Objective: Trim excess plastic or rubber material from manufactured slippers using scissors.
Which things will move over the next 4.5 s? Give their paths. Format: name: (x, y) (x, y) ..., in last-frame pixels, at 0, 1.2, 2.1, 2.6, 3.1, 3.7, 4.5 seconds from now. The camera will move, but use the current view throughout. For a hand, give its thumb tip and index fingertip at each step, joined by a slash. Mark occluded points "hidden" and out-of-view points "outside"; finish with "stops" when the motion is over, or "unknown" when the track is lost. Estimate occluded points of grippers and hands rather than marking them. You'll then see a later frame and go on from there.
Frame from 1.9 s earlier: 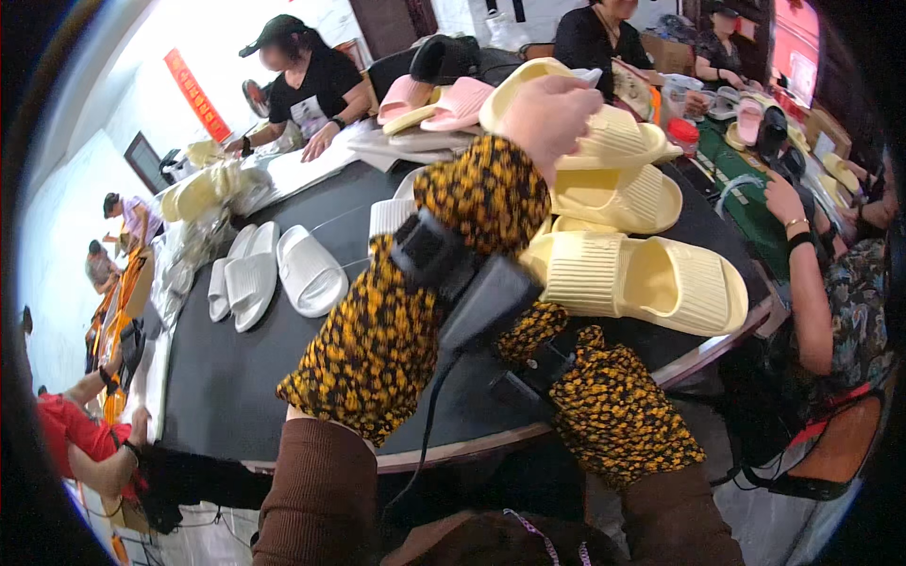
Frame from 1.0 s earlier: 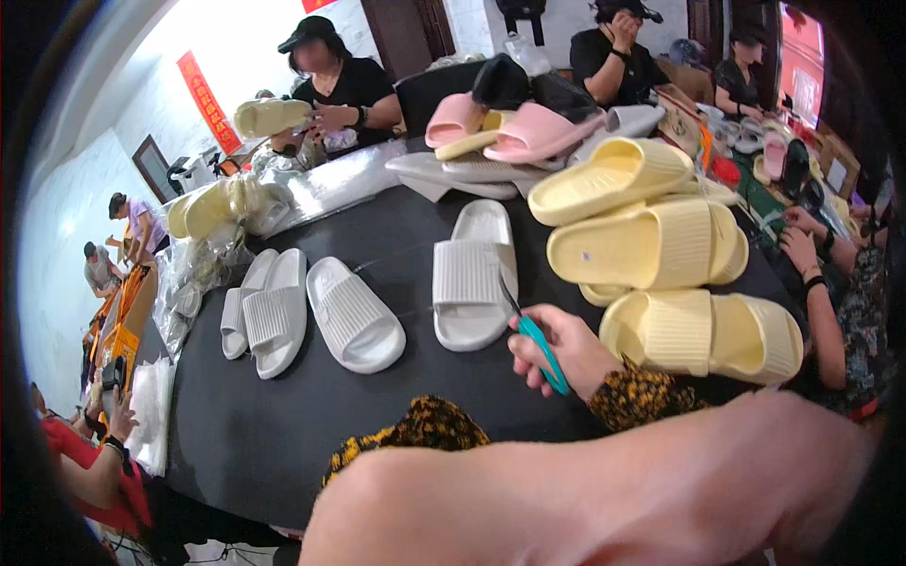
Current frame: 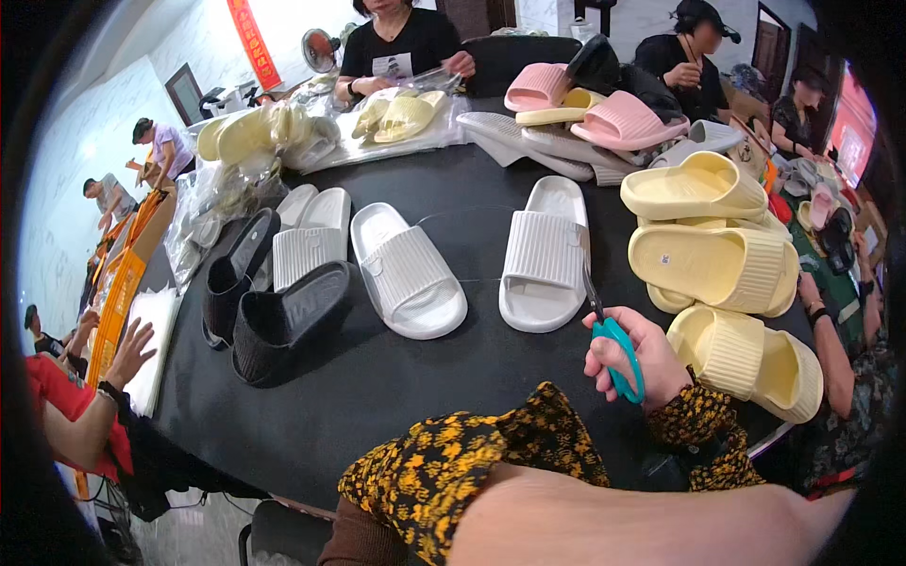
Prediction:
teal-handled scissors: (606, 334) (607, 330) (614, 324) (613, 326) (607, 299) (598, 305) (606, 296)
white ribbed slipper: (408, 272) (408, 272) (408, 272) (408, 272) (408, 272) (431, 265) (449, 274)
white ribbed slipper: (545, 255) (545, 255) (545, 255) (545, 255) (545, 255) (545, 255) (506, 200)
left hand: (767, 482)/(775, 480) (771, 430)/(774, 440) (739, 423)/(745, 434) (738, 473)/(743, 483) (701, 435)/(721, 426) (429, 224)/(436, 205) (457, 221)/(454, 212)
right hand: (591, 341)/(586, 327) (592, 335)/(589, 322) (601, 329)/(597, 317) (601, 332)/(596, 318) (592, 303)/(588, 289) (584, 309)/(576, 299) (595, 303)/(586, 291)

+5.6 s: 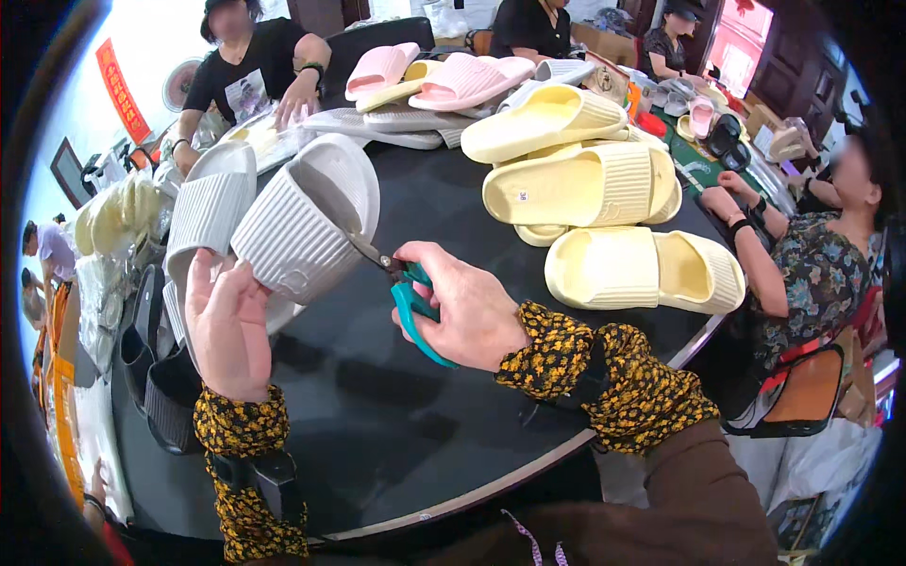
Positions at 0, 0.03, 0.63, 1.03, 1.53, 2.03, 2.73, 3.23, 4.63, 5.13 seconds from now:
teal-handled scissors: (402, 283) (402, 284) (410, 283) (414, 275) (415, 272) (414, 266) (419, 256) (415, 257) (418, 242) (425, 237)
white ribbed slipper: (300, 229) (299, 229) (325, 244) (328, 246) (343, 245) (352, 262) (358, 285) (367, 294) (375, 295) (380, 295)
white ribbed slipper: (210, 224) (208, 226) (231, 224) (236, 222) (253, 214) (264, 217) (293, 211) (320, 205) (330, 199) (336, 198)
left hand: (241, 270)/(227, 233) (240, 270)/(225, 232) (263, 274)/(239, 236) (270, 277)/(245, 239) (293, 277)/(259, 231) (302, 289)/(272, 239) (302, 290)/(283, 246) (303, 276)/(299, 248) (305, 276)/(308, 250) (313, 282)/(316, 253)
right hand: (399, 315)/(403, 256) (400, 315)/(404, 257) (412, 301)/(415, 259) (414, 294)/(419, 253) (422, 293)/(427, 250) (421, 287)/(428, 246) (426, 276)/(430, 235) (423, 278)/(428, 234) (423, 268)/(426, 223) (428, 262)/(432, 215)

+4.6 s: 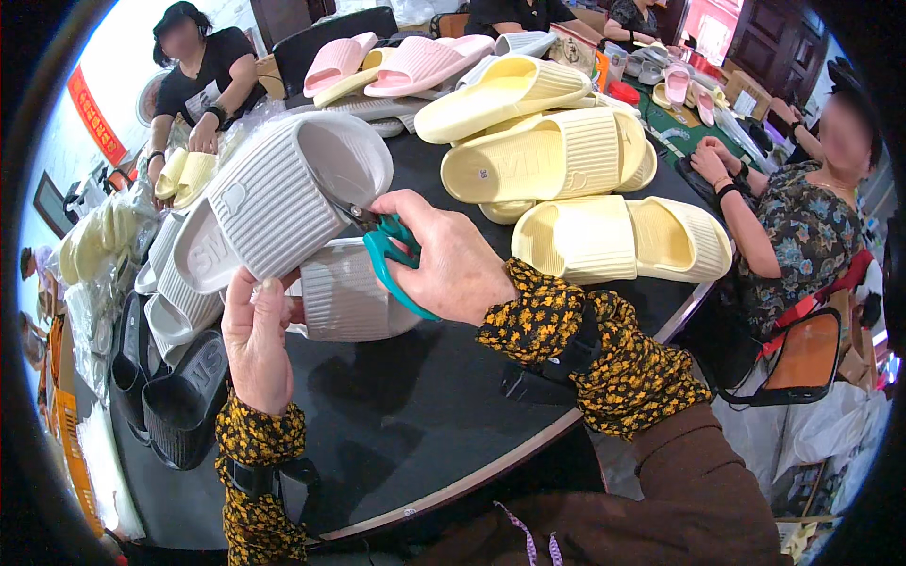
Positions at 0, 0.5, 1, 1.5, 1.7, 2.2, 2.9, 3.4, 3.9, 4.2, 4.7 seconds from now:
teal-handled scissors: (377, 233) (382, 228) (388, 220) (385, 217) (385, 216) (428, 199) (432, 180) (417, 189) (455, 182) (531, 216) (692, 213)
white ribbed slipper: (341, 291) (349, 291) (354, 287) (356, 288) (357, 286) (239, 350) (362, 357) (379, 354) (392, 330) (528, 303) (740, 247)
white ribbed slipper: (279, 201) (286, 199) (292, 196) (295, 194) (296, 192) (165, 281) (324, 244) (384, 212) (366, 194) (493, 178) (688, 167)
left hand: (267, 280)/(270, 253) (275, 285)/(277, 255) (281, 284)/(280, 253) (281, 288)/(283, 257) (281, 284)/(283, 256) (281, 283)/(275, 253) (311, 300)/(305, 262) (308, 308)/(298, 269) (300, 284)/(288, 247) (393, 282)/(366, 228) (627, 229)/(615, 192)
right hand: (383, 260)/(383, 213) (387, 253)/(387, 204) (388, 241)/(391, 192) (385, 241)/(389, 193) (386, 240)/(388, 195) (408, 217)/(417, 176) (407, 196)/(423, 165) (400, 202)/(416, 173) (433, 197)/(444, 167) (515, 240)/(509, 182) (684, 218)/(676, 184)

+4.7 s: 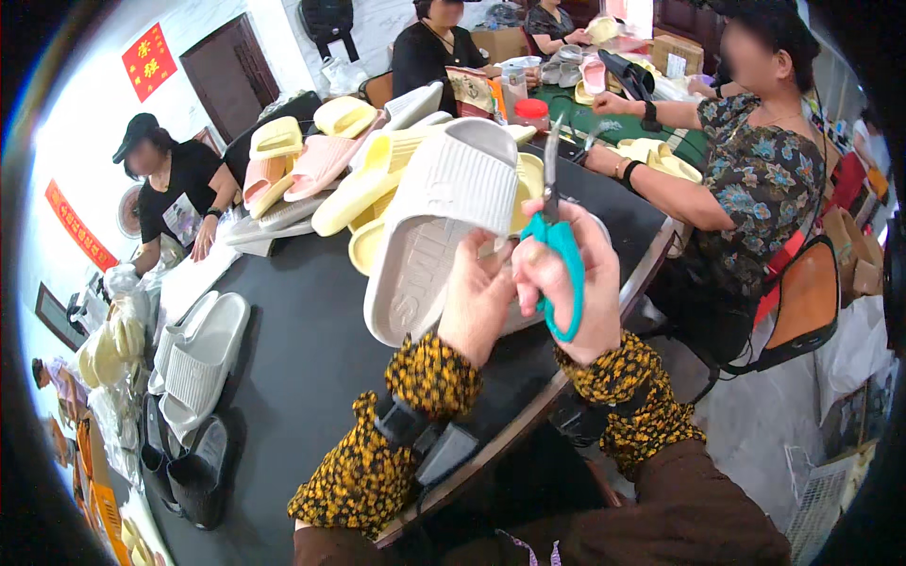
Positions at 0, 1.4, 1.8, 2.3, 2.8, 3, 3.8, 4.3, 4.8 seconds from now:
teal-handled scissors: (552, 233) (554, 236) (558, 229) (498, 254) (308, 340) (270, 370) (296, 380) (307, 335) (319, 320)
white ribbed slipper: (545, 276) (526, 291) (533, 285) stops
white ribbed slipper: (443, 219) (498, 227) (508, 218) (533, 218) stops
black ribbed slipper: (200, 473) (200, 473) (200, 473) (200, 473) (200, 473) (205, 489) (250, 455) (327, 323) (336, 305)
black ribbed slipper: (156, 456) (156, 456) (156, 456) (156, 456) (156, 456) (156, 456) (163, 494) (204, 411) (208, 421)
yellow ribbed slipper: hidden hidden hidden hidden (142, 441) (142, 441) (160, 393) (227, 303) (234, 297)
yellow ribbed slipper: hidden hidden hidden hidden (115, 443) (115, 443) (115, 443) (145, 381) (153, 364)
left hand: (517, 266)/(501, 230) (505, 312)/(489, 246) (513, 293)/(499, 231) (328, 347)/(302, 299) (222, 495)/(193, 469) (205, 503)/(180, 482) (191, 443)/(170, 432) (271, 322)/(256, 322) (295, 336)/(264, 308)
right hand: (535, 247)/(531, 209) (539, 227)/(533, 203) (550, 221)/(543, 199) (476, 251)/(476, 218) (295, 363)/(283, 318) (262, 395)/(255, 357) (286, 399)/(284, 377) (292, 356)/(294, 330) (301, 336)/(304, 309)

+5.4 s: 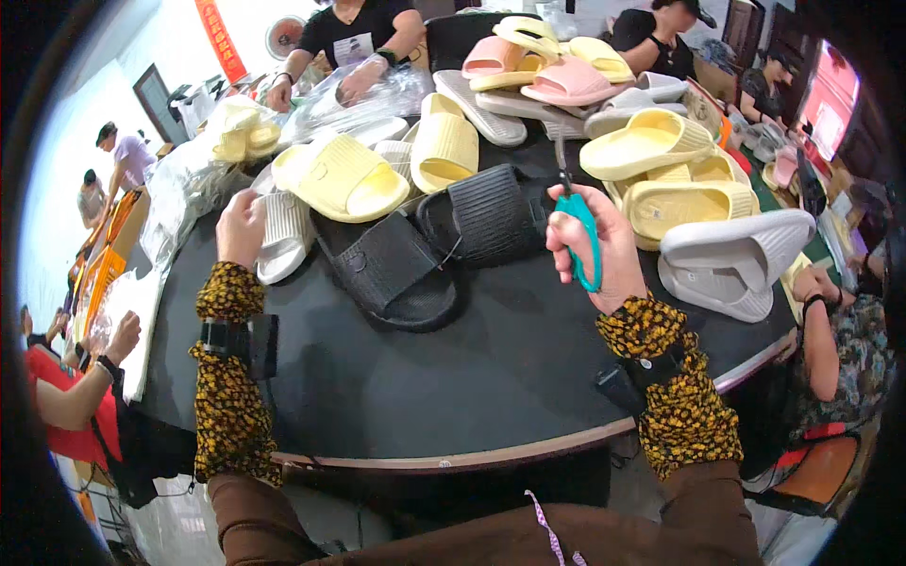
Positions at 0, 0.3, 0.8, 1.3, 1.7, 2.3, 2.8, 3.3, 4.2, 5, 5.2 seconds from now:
teal-handled scissors: (572, 212) (568, 210) (563, 207) (565, 210) (558, 214) (539, 223) (537, 224) (535, 227) (527, 233) (548, 218) (554, 209)
yellow ribbed slipper: (443, 144) (443, 144) (443, 144) (443, 144) (443, 144) (443, 144) (441, 157) (427, 171) (394, 110) (399, 85) (373, 75)
yellow ribbed slipper: (340, 177) (340, 177) (340, 177) (340, 177) (371, 183) (364, 179) (327, 150) (348, 184) (360, 186) (450, 212) (428, 202)
white ribbed slipper: (283, 233) (277, 233) (285, 240) (341, 267) (362, 271) stops
white ribbed slipper: (241, 219) (241, 219) (251, 240) (311, 311) (388, 337) stops
left hand: (259, 201)/(258, 189) (261, 244)/(252, 224) (317, 249)/(313, 232) (355, 264)/(351, 237) (345, 188)/(327, 154) (340, 150)/(338, 141) (281, 112)/(292, 102) (334, 141)/(346, 122) (357, 124)/(360, 124) (388, 136)/(378, 116) (367, 136)/(354, 113)
right hand: (555, 217)/(552, 197) (551, 218)/(549, 202) (545, 213)/(543, 196) (548, 215)/(545, 200) (540, 222)/(539, 201) (527, 235)/(527, 210) (524, 231)/(523, 211) (521, 239)/(522, 215) (515, 250)/(517, 222) (530, 239)/(530, 210) (539, 219)/(529, 200)

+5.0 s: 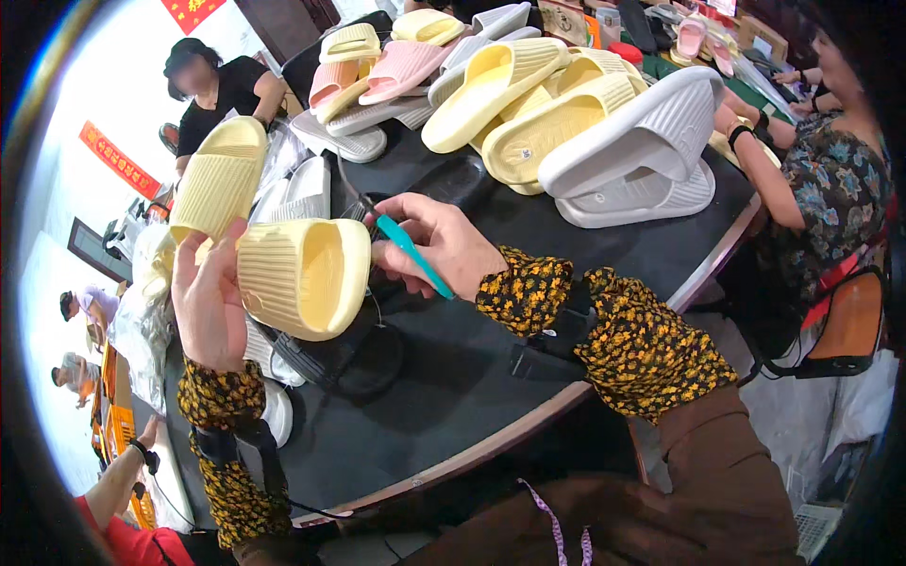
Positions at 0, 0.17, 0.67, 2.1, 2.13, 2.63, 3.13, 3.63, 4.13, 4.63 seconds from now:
teal-handled scissors: (389, 229) (390, 218) (397, 213) (398, 223) (396, 222) (378, 286) (372, 305) (374, 302) (372, 290) (369, 284)
yellow ribbed slipper: (217, 187) (190, 196) (284, 206) (294, 221) (289, 221) (235, 205) (240, 210) (244, 208) (239, 204) (250, 202)
yellow ribbed slipper: (294, 276) (288, 269) (330, 305) (329, 304) (323, 302) (280, 283) (284, 286) (290, 286) (284, 284) (298, 288)
left hand: (226, 236)/(221, 217) (211, 247)/(202, 227) (237, 260)/(241, 246) (263, 294)/(278, 271) (256, 292)/(271, 269) (218, 285)/(222, 259) (218, 289)/(223, 265) (225, 290)/(226, 264) (226, 296)/(222, 266) (246, 304)/(232, 267)
right hand: (372, 263)/(375, 227) (366, 243)/(370, 218) (379, 235)/(385, 202) (388, 238)/(392, 202) (386, 239)/(390, 202) (382, 320)/(371, 264) (381, 335)/(368, 286) (382, 320)/(368, 285) (374, 317)/(369, 271) (374, 302)/(370, 261)

